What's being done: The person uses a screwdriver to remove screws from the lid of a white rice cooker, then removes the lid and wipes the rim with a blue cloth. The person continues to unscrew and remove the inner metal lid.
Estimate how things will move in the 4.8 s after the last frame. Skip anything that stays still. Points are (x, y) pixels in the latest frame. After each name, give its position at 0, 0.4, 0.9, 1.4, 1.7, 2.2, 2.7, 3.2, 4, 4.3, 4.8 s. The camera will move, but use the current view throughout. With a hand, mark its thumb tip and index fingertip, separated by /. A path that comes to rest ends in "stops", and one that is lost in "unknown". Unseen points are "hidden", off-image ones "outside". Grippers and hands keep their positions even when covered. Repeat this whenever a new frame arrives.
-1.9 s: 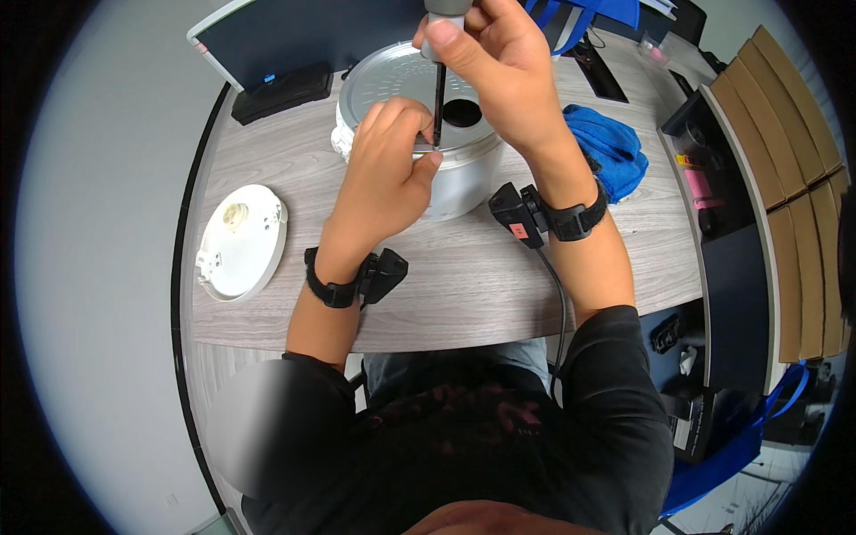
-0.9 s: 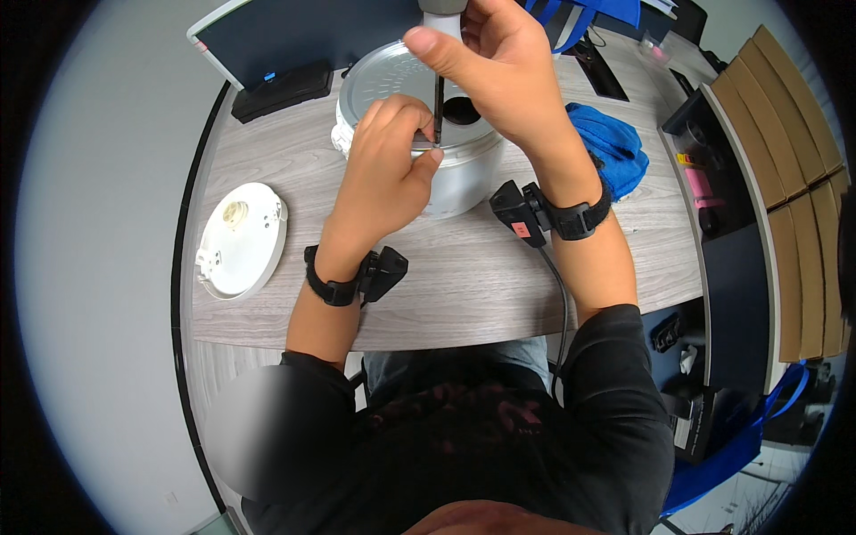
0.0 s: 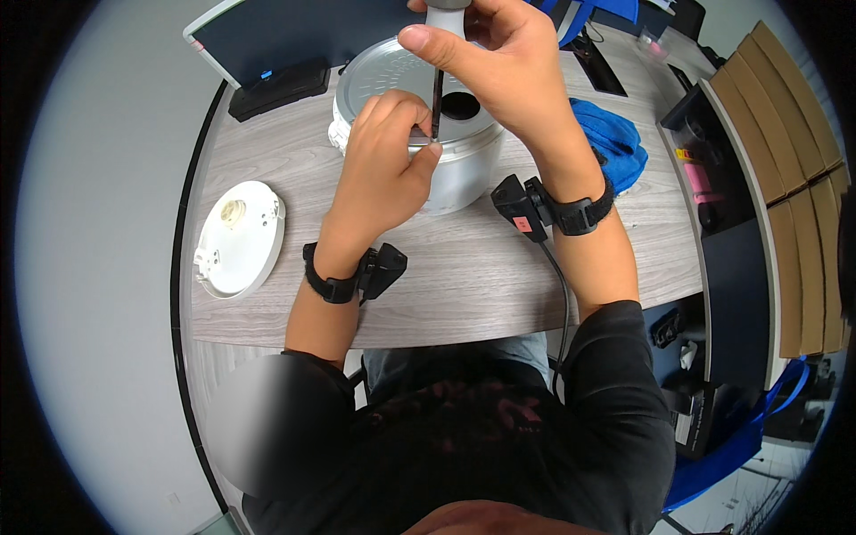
gray-handled screwdriver: (441, 48) (444, 49) (452, 46) (458, 42) (459, 48) (474, 41) (492, 82) (599, 172) (656, 239) (626, 197) (439, 155)
left hand: (435, 148)/(428, 133) (435, 147)/(428, 133) (436, 147)/(427, 136) (437, 146)/(428, 133) (434, 146)/(428, 133) (430, 143)/(424, 131) (350, 203)/(350, 199) (522, 238)/(518, 236) (601, 214)/(600, 212) (569, 212)/(574, 204) (365, 161)/(355, 109)
right hand: (428, 39)/outside (417, 34)/outside (425, 11)/outside (435, 22)/outside (438, 21)/outside (465, 11)/outside (494, 50)/(479, 29) (592, 150)/(589, 122) (660, 219)/(657, 207) (622, 175)/(617, 160) (416, 168)/(424, 134)

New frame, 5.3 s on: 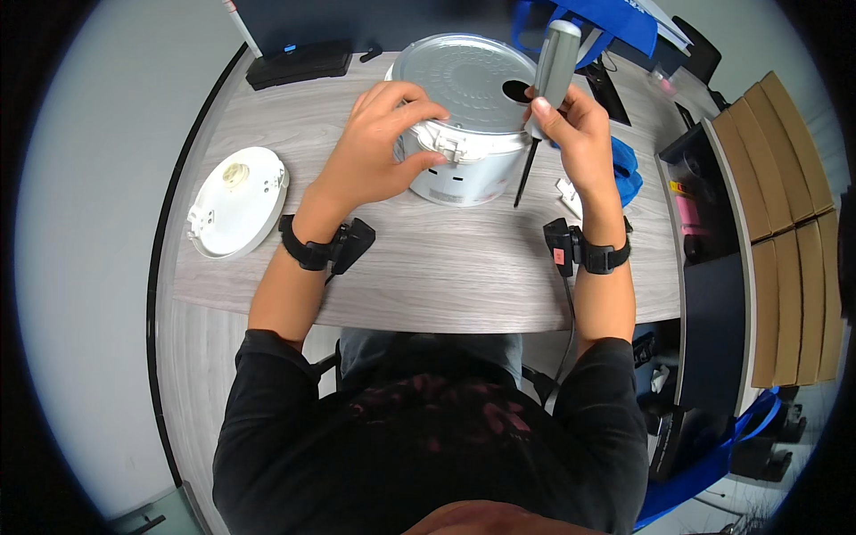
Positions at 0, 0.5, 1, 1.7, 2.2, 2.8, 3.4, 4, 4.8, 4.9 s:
gray-handled screwdriver: (540, 123) (538, 54) (531, 51) (525, 57) (520, 57) (521, 54) (513, 56) (513, 55) (518, 55) (522, 53)
left hand: (441, 162)/(445, 122) (493, 124)/(500, 110) (492, 117)/(498, 115) (496, 120)/(503, 118) (497, 121)/(497, 112) (491, 131)/(485, 114) (458, 132)/(475, 125) (462, 133)/(478, 124) stops
right hand: (527, 101)/(524, 93) (533, 21)/(538, 17) (526, 13)/(532, 9) (520, 38)/outside (501, 40)/(500, 0) (499, 22)/outside (501, 29)/outside (495, 36)/outside (496, 34)/outside (500, 33)/outside

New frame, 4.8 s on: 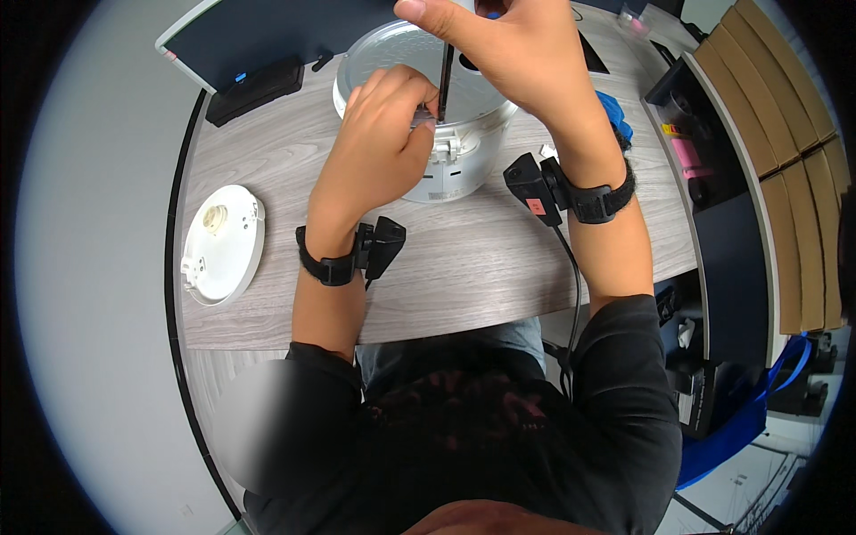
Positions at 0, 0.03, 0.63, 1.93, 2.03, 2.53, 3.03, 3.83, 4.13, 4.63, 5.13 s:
right hand: (418, 11)/outside (420, 8)/outside (415, 10)/outside outside outside (426, 8)/outside outside outside outside outside outside

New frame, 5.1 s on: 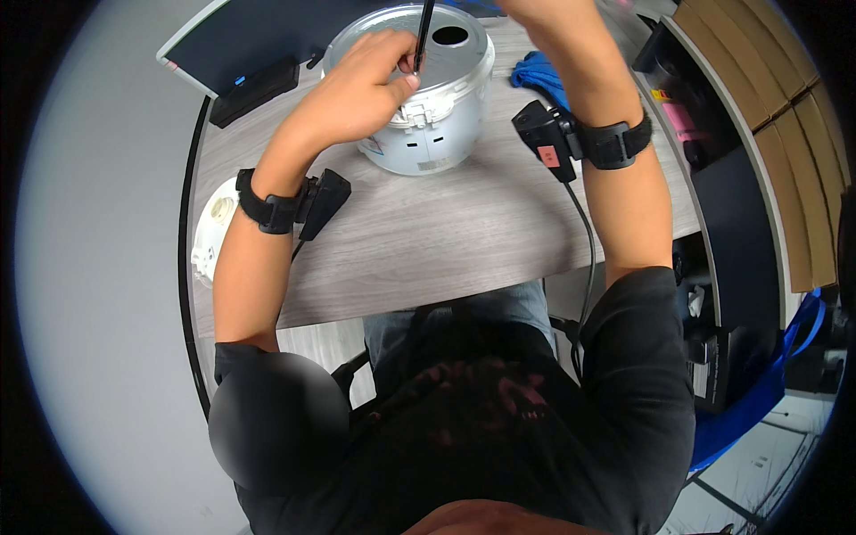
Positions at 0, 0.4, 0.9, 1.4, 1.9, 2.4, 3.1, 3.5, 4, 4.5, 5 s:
gray-handled screwdriver: (428, 7) (604, 64) (669, 160) (656, 175) (654, 181) (649, 177) (481, 104) (457, 103) (500, 82) (474, 112) (521, 81)
white rice cooker with metal inner lid: (411, 88) (411, 88) (411, 88) (411, 88) (411, 88) (411, 88) (410, 85) (412, 86) (424, 83) (424, 89) (435, 85)
small metal screw: (416, 74) (554, 96) (586, 143) (602, 169) (602, 171) (602, 173) hidden hidden hidden hidden hidden
left hand: (422, 75)/(420, 60) (549, 99)/(550, 88) (591, 162)/(585, 160) (590, 166)/(587, 165) (597, 162)/(597, 163) (592, 162)/(597, 158) (360, 131)/(353, 85) (362, 111)/(353, 64) (393, 121)/(386, 87) (404, 125)/(402, 78) (413, 125)/(405, 94)
right hand: outside (672, 21)/(677, 8) (677, 147)/(684, 136) (661, 162)/(670, 150) (658, 170)/(668, 155) (653, 162)/(662, 150) (461, 99)/(464, 44) (436, 94)/(433, 51) (475, 73)/(473, 29) (452, 103)/(450, 54) (499, 65)/(493, 35)

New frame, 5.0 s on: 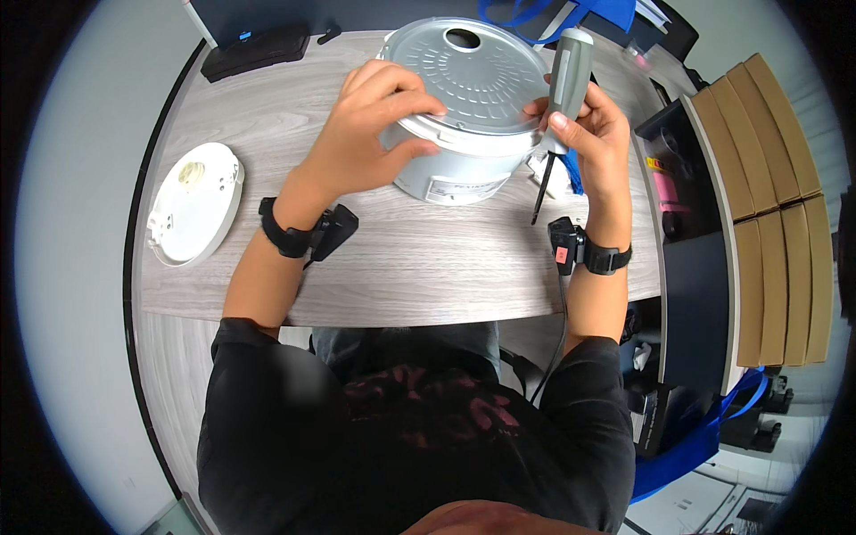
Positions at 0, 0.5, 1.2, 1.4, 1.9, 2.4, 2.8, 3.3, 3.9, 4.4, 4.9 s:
gray-handled screwdriver: (556, 139) (555, 83) (538, 31) (535, 32) (530, 35) (533, 40) (535, 41) (528, 38) (532, 44) (538, 40) (532, 38)
left hand: (436, 152)/(440, 118) (464, 128)/(468, 108) (486, 106)/(492, 100) (483, 106)/(490, 100) (485, 109)/(494, 100) (487, 118)/(481, 101) (468, 135)/(470, 116) stops
right hand: (542, 118)/(543, 82) (546, 52)/(556, 21) outside outside (527, 12)/outside (500, 15)/outside (501, 20)/outside (505, 8)/outside (523, 5)/outside (529, 8)/outside (506, 13)/outside

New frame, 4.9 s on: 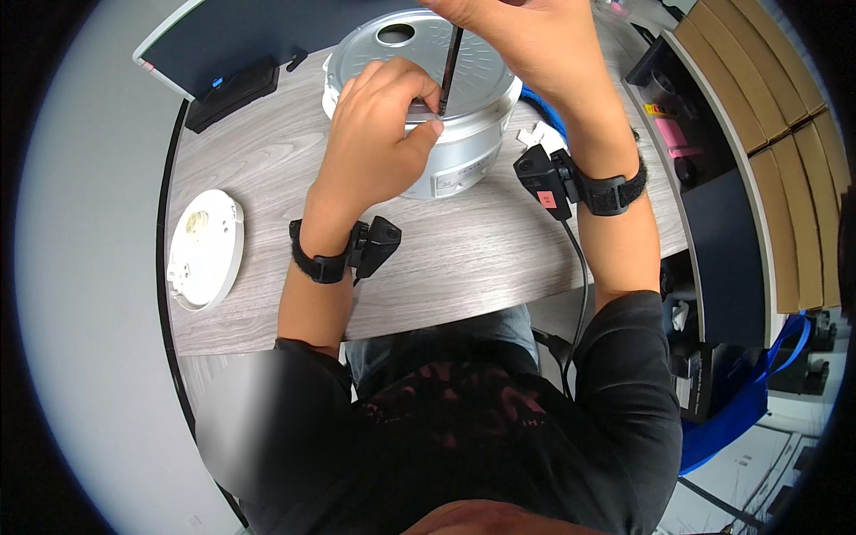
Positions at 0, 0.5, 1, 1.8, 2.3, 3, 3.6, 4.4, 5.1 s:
gray-handled screwdriver: (461, 11) (458, 8) (454, 11) (461, 11) (466, 12) (473, 14) (544, 42) (640, 204) (624, 212)
left hand: (435, 123)/(433, 110) (436, 124)/(434, 109) (436, 122)/(434, 109) (439, 121)/(439, 108) (438, 120)/(438, 108) (439, 118)/(437, 107) (455, 124)/(458, 109) (584, 195)/(582, 194) (586, 193)/(588, 194)
right hand: outside outside outside outside outside outside (581, 3)/outside (645, 193)/(651, 178) (629, 202)/(632, 188)

